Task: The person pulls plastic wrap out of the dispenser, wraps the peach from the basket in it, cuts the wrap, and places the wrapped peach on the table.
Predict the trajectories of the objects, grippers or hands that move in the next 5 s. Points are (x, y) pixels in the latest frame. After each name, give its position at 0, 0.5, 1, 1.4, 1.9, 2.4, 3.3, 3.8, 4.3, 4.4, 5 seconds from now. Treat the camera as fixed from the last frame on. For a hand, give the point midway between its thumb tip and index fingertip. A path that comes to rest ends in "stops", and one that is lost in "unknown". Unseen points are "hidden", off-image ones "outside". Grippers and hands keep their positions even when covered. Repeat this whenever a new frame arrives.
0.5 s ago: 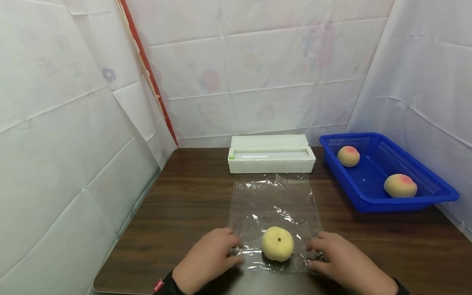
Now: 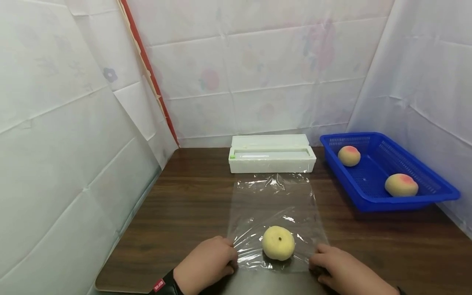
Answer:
yellow-pink peach: (278, 243) (278, 243) (278, 243) (278, 243) (278, 243) (283, 237) (281, 232) (280, 224) (278, 224) (278, 223) (278, 219)
clear plastic wrap sheet: (275, 215) (275, 214) (275, 214) (275, 213) (276, 213) (274, 210) (275, 201) (274, 194) stops
left hand: (226, 274) (224, 265) (230, 270) (227, 258) (252, 246) (283, 250) (280, 235) (274, 222) (273, 219) (273, 223) (258, 216)
right hand: (310, 281) (311, 272) (313, 260) (313, 259) (312, 261) (313, 263) (307, 241) (279, 241) (277, 227) (278, 225) (279, 218)

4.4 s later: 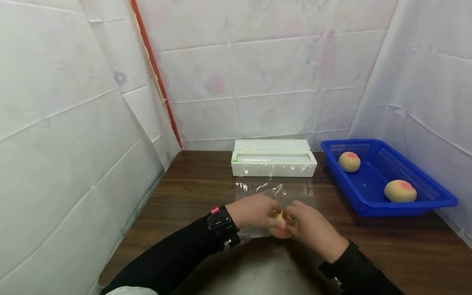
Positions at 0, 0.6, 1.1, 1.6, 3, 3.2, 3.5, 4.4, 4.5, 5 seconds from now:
yellow-pink peach: (280, 225) (280, 220) (280, 216) (279, 214) (282, 216) (282, 215) (282, 214) (280, 215) (280, 214) (278, 210)
left hand: (275, 224) (261, 217) (256, 209) (252, 196) (276, 217) (275, 217) (276, 218) (274, 214) (275, 214) (274, 208)
right hand: (280, 226) (281, 219) (279, 213) (276, 209) (297, 222) (307, 221) (312, 216) (278, 218) (276, 217) (274, 211)

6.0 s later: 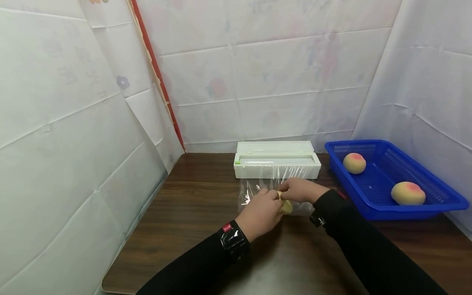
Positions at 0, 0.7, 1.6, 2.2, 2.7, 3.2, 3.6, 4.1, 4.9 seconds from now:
yellow-pink peach: (284, 204) (283, 202) (277, 190) (274, 188) (278, 182) (276, 180) stops
clear plastic wrap sheet: (273, 184) (273, 184) (292, 183) (280, 177) (277, 179) (275, 177) (272, 173) (240, 171) (240, 171)
left hand: (275, 211) (274, 204) (271, 186) (270, 180) (267, 189) (266, 183) (260, 172) (236, 163) (233, 165)
right hand: (273, 197) (275, 193) (277, 199) (274, 189) (277, 183) (276, 177) (276, 176) (261, 162) (230, 162)

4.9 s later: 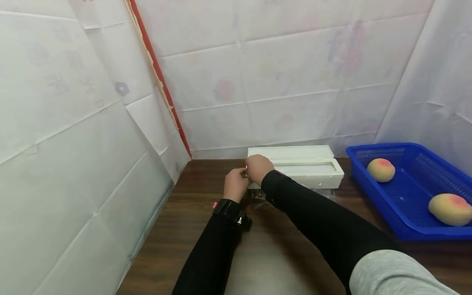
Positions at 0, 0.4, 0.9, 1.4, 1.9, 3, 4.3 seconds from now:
green slide cutter: (248, 172) (249, 172) (267, 174) (279, 173) (287, 173) (309, 173) (337, 172)
right hand: (243, 172) (248, 172) (264, 170) (278, 170) (287, 170) (308, 171) (337, 170)

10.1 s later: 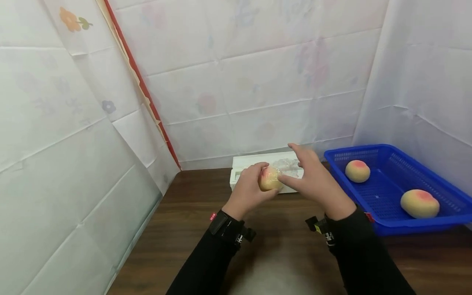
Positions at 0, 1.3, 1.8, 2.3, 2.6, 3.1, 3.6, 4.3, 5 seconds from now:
yellow-pink peach: (270, 179) (269, 175) (270, 174) (271, 171) (272, 168) (268, 171) (260, 169) (263, 174) (267, 176)
clear plastic wrap sheet: (282, 171) (282, 169) (279, 171) (278, 168) (278, 168) (274, 171) (268, 171) (278, 171) (279, 172)
left hand: (269, 179) (266, 174) (265, 173) (264, 169) (262, 168) (264, 165) (255, 163) (253, 168) (260, 170)
right hand: (279, 159) (289, 162) (279, 168) (281, 166) (281, 167) (275, 171) (281, 160) (285, 162) (288, 162)

